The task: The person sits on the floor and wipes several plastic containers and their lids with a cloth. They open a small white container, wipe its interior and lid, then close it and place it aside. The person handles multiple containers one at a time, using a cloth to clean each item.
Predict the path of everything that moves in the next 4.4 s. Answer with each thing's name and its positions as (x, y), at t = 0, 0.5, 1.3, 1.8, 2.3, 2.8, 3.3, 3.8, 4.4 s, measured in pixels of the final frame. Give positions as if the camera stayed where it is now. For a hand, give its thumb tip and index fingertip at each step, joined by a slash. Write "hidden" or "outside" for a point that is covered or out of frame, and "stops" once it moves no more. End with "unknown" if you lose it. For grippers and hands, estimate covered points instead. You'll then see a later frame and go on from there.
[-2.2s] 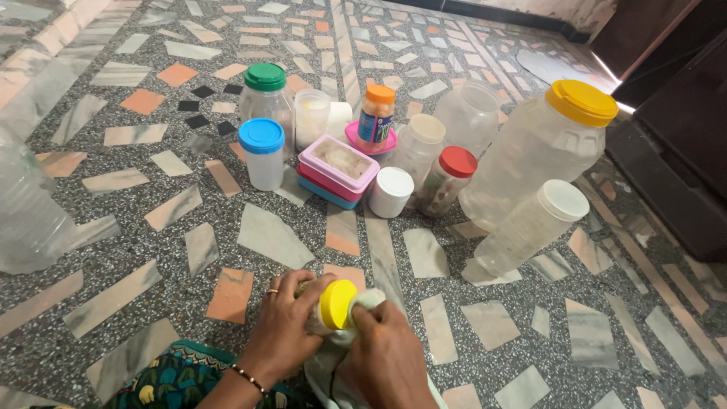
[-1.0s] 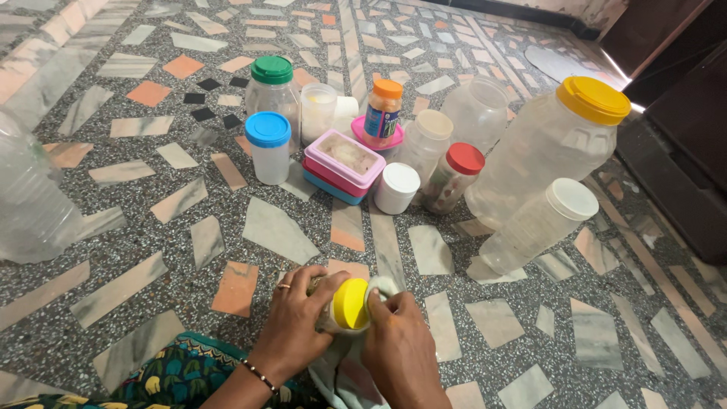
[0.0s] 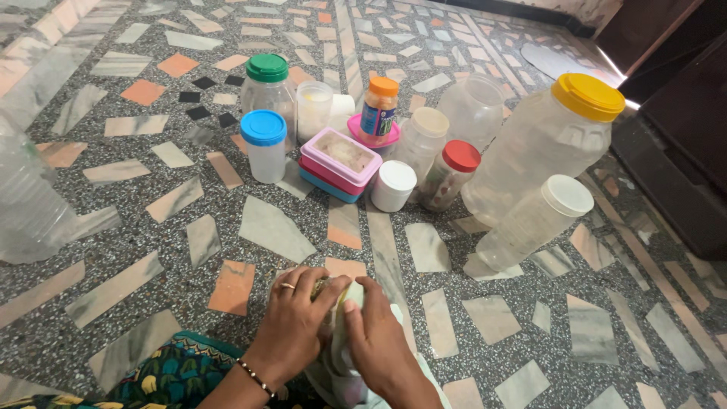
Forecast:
small clear jar with yellow lid: (331, 311) (330, 312) (336, 314) (333, 312) (337, 314) (325, 291) (328, 303) (321, 305) (322, 306)
pale green cloth: (343, 361) (352, 365) (356, 364) (354, 369) (361, 365) (351, 360) (358, 364) (394, 354) (352, 362)
left hand: (325, 320)/(347, 278) (340, 323)/(342, 274) (324, 322)/(345, 277) (327, 332)/(346, 271) (327, 326)/(354, 282) (334, 314)/(328, 254) (345, 325)/(326, 257) (330, 322)/(331, 265) (340, 332)/(334, 253)
right hand: (351, 301)/(361, 278) (348, 332)/(355, 285) (358, 301)/(359, 289) (348, 333)/(355, 286) (363, 288)/(366, 298) (347, 305)/(367, 261) (350, 302)/(364, 266) (323, 321)/(329, 289) (369, 304)/(359, 283)

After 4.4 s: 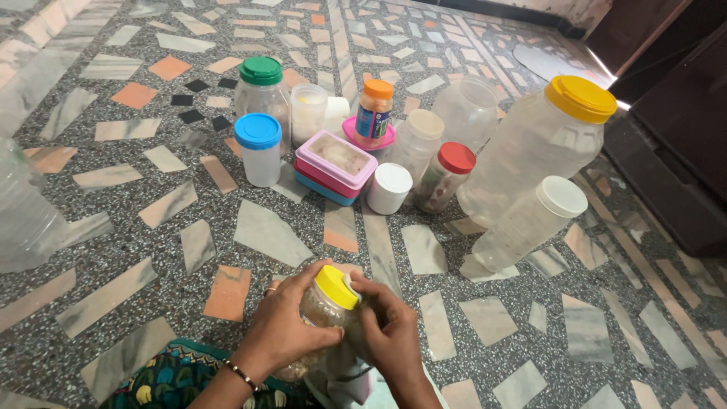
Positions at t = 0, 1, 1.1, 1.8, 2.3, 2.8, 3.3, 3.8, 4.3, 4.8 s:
small clear jar with yellow lid: (319, 310) (322, 309) (325, 309) (320, 322) (321, 327) (317, 304) (157, 224) outside outside outside
pale green cloth: (350, 366) (346, 371) (347, 370) (353, 370) (354, 367) (345, 352) (355, 332) (360, 328) (359, 327) (355, 331)
left hand: (337, 336)/(330, 257) (332, 337)/(331, 255) (325, 329)/(337, 255) (338, 347)/(329, 261) (345, 340)/(338, 278) (338, 324)/(306, 264) (208, 221)/(138, 171) outside outside (92, 225)/(13, 187)
right hand: (365, 307)/(355, 286) (355, 310)/(348, 294) (352, 309)/(348, 296) (366, 312)/(353, 286) (370, 303)/(347, 276) (369, 302)/(365, 289) (390, 285)/(385, 276) (393, 285)/(390, 276) stops

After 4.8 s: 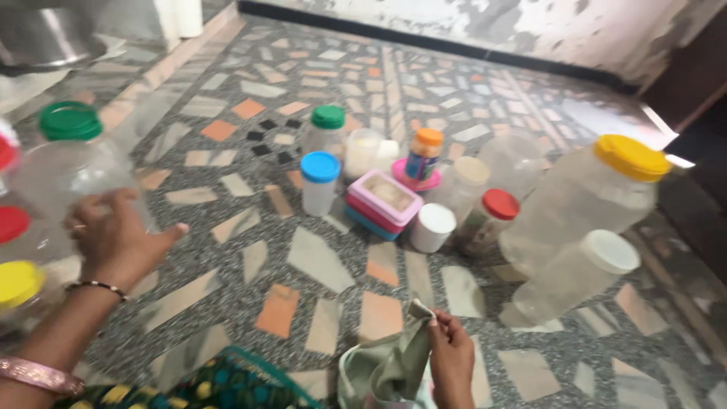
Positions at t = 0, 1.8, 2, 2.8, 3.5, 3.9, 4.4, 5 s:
pale green cloth: (389, 364) hidden hidden (410, 387) (388, 395) (380, 393) (429, 385) (426, 375)
small white container: (429, 233) (440, 236) (443, 245) (360, 337) (380, 349) (372, 340) (376, 341) (368, 338)
white round lid: (436, 219) (444, 220) (448, 230) (369, 328) (392, 342) (382, 332) (387, 330) (380, 326)
left hand: (182, 236)/(133, 200) (441, 256)/(448, 218) (443, 253)/(445, 215) (366, 360)/(363, 287) (390, 372)/(384, 299) (382, 361)/(383, 303) (378, 351)/(384, 305) (370, 362)/(376, 303)

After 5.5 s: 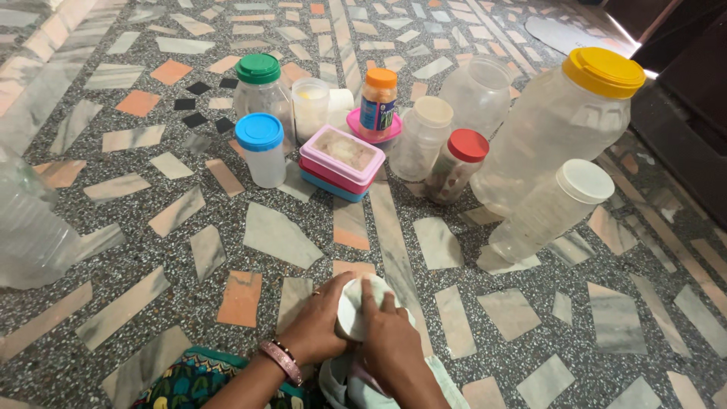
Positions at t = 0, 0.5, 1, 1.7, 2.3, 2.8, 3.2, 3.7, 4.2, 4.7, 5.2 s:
pale green cloth: (358, 375) (410, 359) (358, 390) (351, 397) (339, 385) (339, 385) (339, 385) (339, 385) (339, 385) (339, 385) (359, 367)
small white container: (346, 317) (349, 313) (353, 323) (354, 337) (346, 306) (338, 332) (334, 315) (337, 315) (319, 273) (295, 269) (289, 275)
white round lid: (358, 304) (360, 299) (364, 313) (364, 293) (364, 298) (358, 332) (356, 309) (357, 314) (379, 296) (367, 299) (338, 301)
left hand: (355, 340)/(348, 273) (346, 322)/(348, 277) (364, 339)/(354, 277) (372, 337)/(361, 257) (373, 337)/(348, 239) (348, 371)/(365, 292) (344, 354)/(356, 275) (343, 352)/(359, 272) (323, 310)/(311, 246) (309, 288)/(269, 231) (328, 277)/(323, 276)
right hand: (364, 350)/(371, 285) (360, 367)/(358, 313) (370, 355)/(405, 304) (419, 283)/(393, 262) (350, 307)/(376, 263) (349, 372)/(349, 296) (355, 310)/(370, 273) (349, 349)/(357, 276) (392, 309)/(385, 255) (398, 286)/(352, 279) (387, 284)/(378, 298)

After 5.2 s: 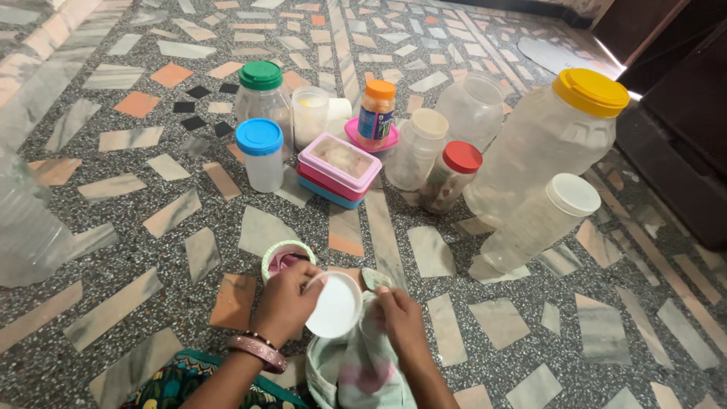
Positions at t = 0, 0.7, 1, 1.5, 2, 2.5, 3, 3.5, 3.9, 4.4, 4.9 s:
pale green cloth: (358, 364) (379, 398) (382, 360) (372, 331) (381, 351) (368, 337) (360, 334) (374, 352) (346, 339) (368, 356) (339, 358)
white round lid: (333, 304) (339, 313) (337, 319) (340, 320) (344, 318) stops
left hand: (323, 280)/(318, 279) (332, 296)/(348, 293) (321, 285)/(358, 302) (331, 290)/(363, 286) (336, 302)/(362, 280) (320, 284)/(361, 282) (313, 280)/(368, 283) (311, 280)/(364, 286) (320, 280)/(363, 282) (322, 278)/(361, 283) (333, 282)/(364, 276)
right hand: (381, 289)/(372, 303) (377, 328)/(384, 296) (345, 367)/(329, 338) (347, 350)/(346, 298) (346, 359)/(350, 325) (408, 318)/(413, 287) (351, 342)/(340, 317) (344, 364)/(326, 330) (361, 347)/(352, 294) (342, 376)/(326, 336) (364, 353)/(363, 300)

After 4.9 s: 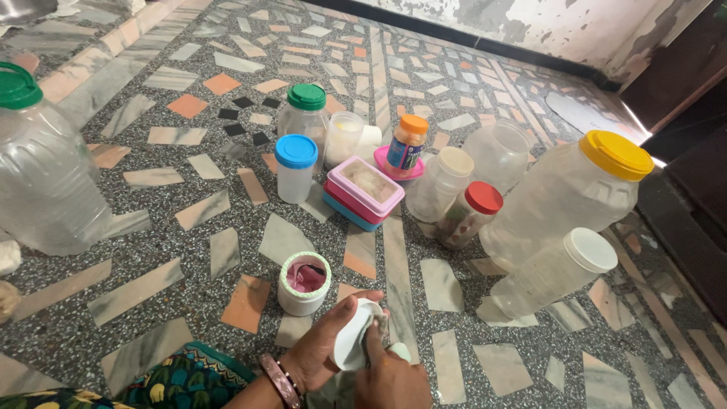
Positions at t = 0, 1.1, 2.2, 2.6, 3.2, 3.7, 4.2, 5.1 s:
pale green cloth: (361, 361) (361, 364) (373, 360) (363, 391) (364, 385) (368, 390) (370, 366) (365, 387)
white round lid: (357, 333) (360, 341) (353, 317) (362, 343) (358, 336) (375, 333) (395, 319) (386, 320)
left hand: (350, 296)/(379, 295) (348, 290)/(384, 309) (336, 276)/(369, 280) (374, 311)/(373, 300) (358, 298)/(367, 292) (374, 315)/(387, 303) (365, 315)/(383, 305) (361, 312)/(380, 306)
right hand: (367, 373)/(372, 320) (348, 388)/(361, 317) (414, 320)/(387, 308) (408, 322)/(386, 314) (387, 334)/(388, 321) (402, 326)/(412, 324) (381, 338)/(382, 330) (391, 336)/(387, 309)

